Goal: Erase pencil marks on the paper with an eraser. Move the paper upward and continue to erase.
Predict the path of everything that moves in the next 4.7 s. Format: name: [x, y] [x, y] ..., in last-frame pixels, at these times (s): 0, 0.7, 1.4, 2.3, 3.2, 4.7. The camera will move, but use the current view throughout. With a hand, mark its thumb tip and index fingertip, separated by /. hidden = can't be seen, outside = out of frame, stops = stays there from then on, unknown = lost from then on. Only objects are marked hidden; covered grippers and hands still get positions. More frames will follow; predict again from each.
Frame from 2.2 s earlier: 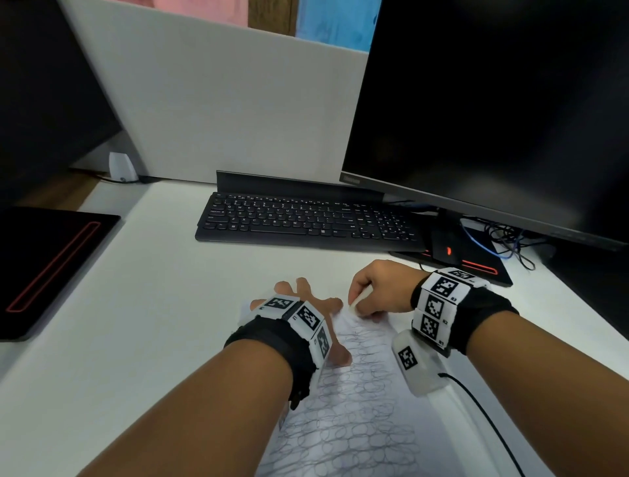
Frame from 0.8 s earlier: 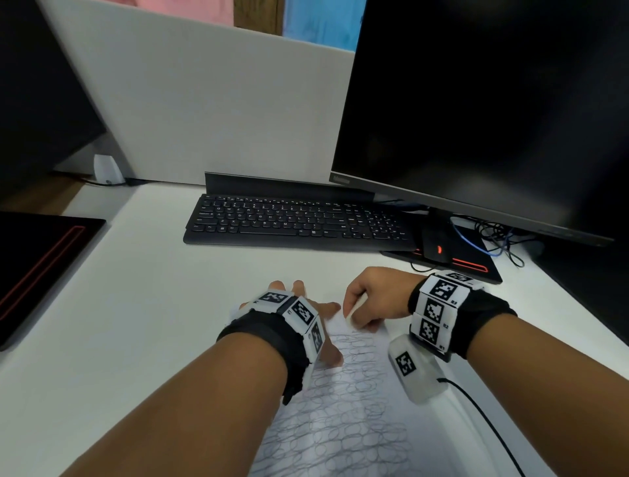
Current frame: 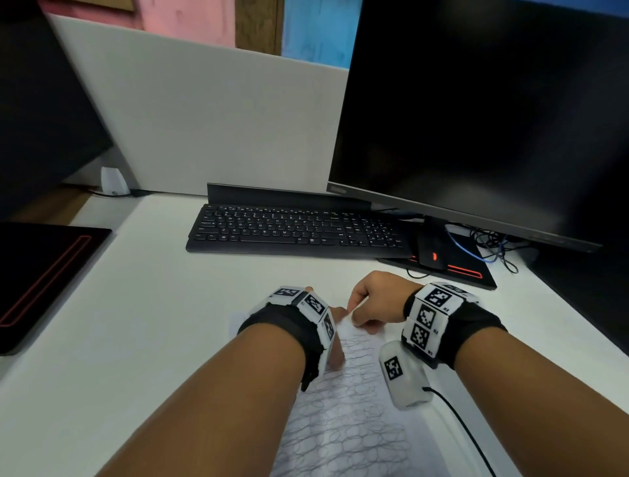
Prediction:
white eraser: [358, 308] [359, 307] [365, 308] [290, 270] [293, 295] [366, 301]
paper sheet with pencil scribbles: [339, 405] [339, 405] [339, 405] [279, 388] [321, 383] [307, 386]
left hand: [331, 366]/[339, 316] [333, 350]/[338, 315] [328, 366]/[347, 304] [248, 363]/[243, 288] [256, 367]/[258, 274] [247, 392]/[250, 315]
right hand: [357, 320]/[355, 321] [361, 321]/[355, 319] [364, 318]/[358, 316] [293, 251]/[279, 266] [301, 288]/[290, 287] [366, 295]/[360, 301]

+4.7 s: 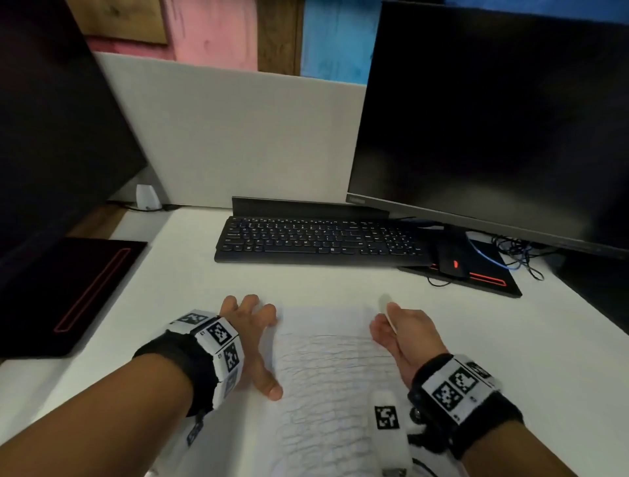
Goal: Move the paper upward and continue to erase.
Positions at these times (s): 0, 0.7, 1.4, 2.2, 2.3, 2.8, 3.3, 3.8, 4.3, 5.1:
white eraser: [387, 309] [287, 323] [280, 337] [281, 335] [285, 326] [288, 326] [291, 321] [291, 323] [297, 321] [299, 324]
left hand: [276, 396]/[275, 322] [275, 400]/[280, 308] [276, 398]/[279, 310] [276, 396]/[275, 309] [276, 396]/[277, 308] stops
right hand: [387, 303]/[381, 309] [280, 318]/[286, 319] [277, 330]/[280, 329] [276, 328]/[281, 328] [280, 323]/[285, 324] [282, 322]/[286, 322] [288, 320]/[288, 321] [289, 320]/[286, 323] [294, 316]/[290, 320] [294, 320]/[291, 322]

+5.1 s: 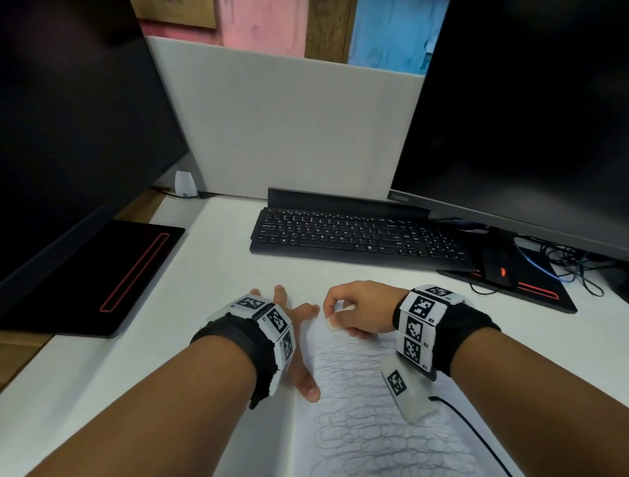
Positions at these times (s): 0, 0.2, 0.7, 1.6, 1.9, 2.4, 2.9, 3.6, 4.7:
white eraser: [336, 323] [335, 321] [334, 321] [346, 333] [348, 323] [347, 330] [352, 316] [355, 321] [356, 315]
left hand: [314, 398]/[316, 303] [316, 399]/[317, 304] [316, 398]/[315, 305] [312, 398]/[316, 302] [314, 396]/[317, 302] [334, 387]/[330, 310] [349, 379]/[339, 317] [347, 377]/[342, 308] [345, 379]/[343, 309]
right hand: [332, 318]/[328, 320] [332, 316]/[329, 319] [331, 315]/[327, 319] [339, 331]/[336, 331] [342, 320]/[340, 324] [344, 327]/[339, 328] [350, 321]/[339, 319] [354, 327]/[344, 325] [355, 322]/[345, 321]

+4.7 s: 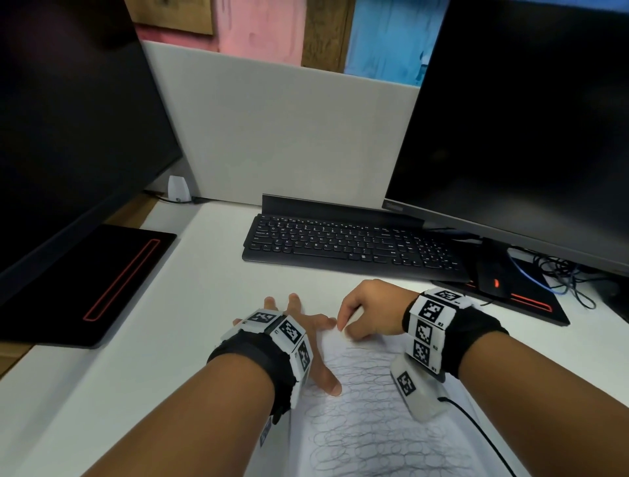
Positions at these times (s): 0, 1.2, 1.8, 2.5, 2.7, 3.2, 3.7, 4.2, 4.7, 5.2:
white eraser: [348, 327] [357, 327] [361, 331] [364, 330] [364, 330] [371, 330] [374, 327] [374, 331] [377, 332] [379, 335]
left hand: [336, 393]/[336, 319] [335, 394]/[334, 318] [334, 392]/[333, 317] [336, 392]/[338, 321] [366, 387]/[354, 317] [370, 393]/[351, 319] [372, 393]/[353, 321] [374, 396]/[352, 321] [370, 392]/[352, 318] [369, 393]/[351, 319]
right hand: [347, 334]/[337, 332] [353, 338]/[345, 335] [357, 339]/[348, 338] [363, 333]/[354, 331] [362, 337]/[355, 335] [368, 337]/[360, 333] [367, 339]/[360, 335] [369, 342]/[361, 339] [371, 343]/[364, 340] [373, 346]/[366, 344]

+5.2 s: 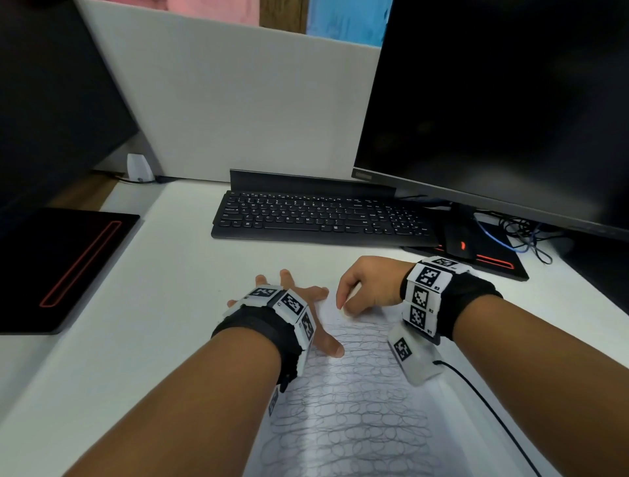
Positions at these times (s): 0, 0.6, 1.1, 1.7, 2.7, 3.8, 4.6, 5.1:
white eraser: [350, 300] [351, 296] [353, 296] [356, 305] [360, 296] [366, 295] [367, 305] [371, 305]
left hand: [342, 355]/[325, 289] [344, 355]/[326, 288] [345, 354]/[326, 288] [344, 355]/[324, 289] [342, 346]/[336, 287] [364, 361]/[350, 303] stops
right hand: [345, 311]/[337, 309] [346, 307]/[339, 305] [349, 308]/[342, 306] [354, 317]/[344, 315] [359, 306]/[349, 303] [364, 309]/[359, 306] [366, 316]/[360, 314] [369, 319]/[362, 315]

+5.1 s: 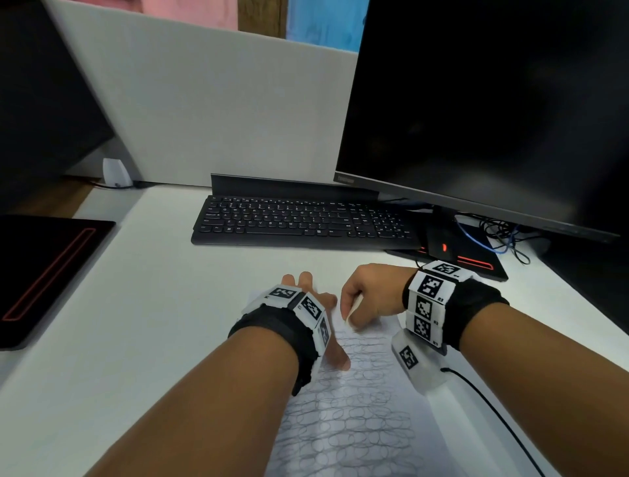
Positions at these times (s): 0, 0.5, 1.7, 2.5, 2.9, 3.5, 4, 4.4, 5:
white eraser: [354, 310] [356, 308] [364, 304] [364, 307] [369, 307] [373, 305] [375, 308] [380, 307] [380, 301]
left hand: [347, 365]/[334, 303] [348, 365]/[332, 305] [348, 365]/[333, 303] [372, 368]/[354, 306] [370, 367]/[351, 305] [369, 365]/[348, 302] [373, 368]/[361, 312] [369, 360]/[366, 302] [368, 361]/[366, 300]
right hand: [352, 324]/[345, 320] [354, 322]/[347, 319] [360, 318]/[355, 314] [363, 319]/[357, 317] [366, 321]/[360, 318] [370, 317]/[365, 315] [373, 320]/[366, 318] [376, 320]/[370, 318] [377, 315]/[372, 313]

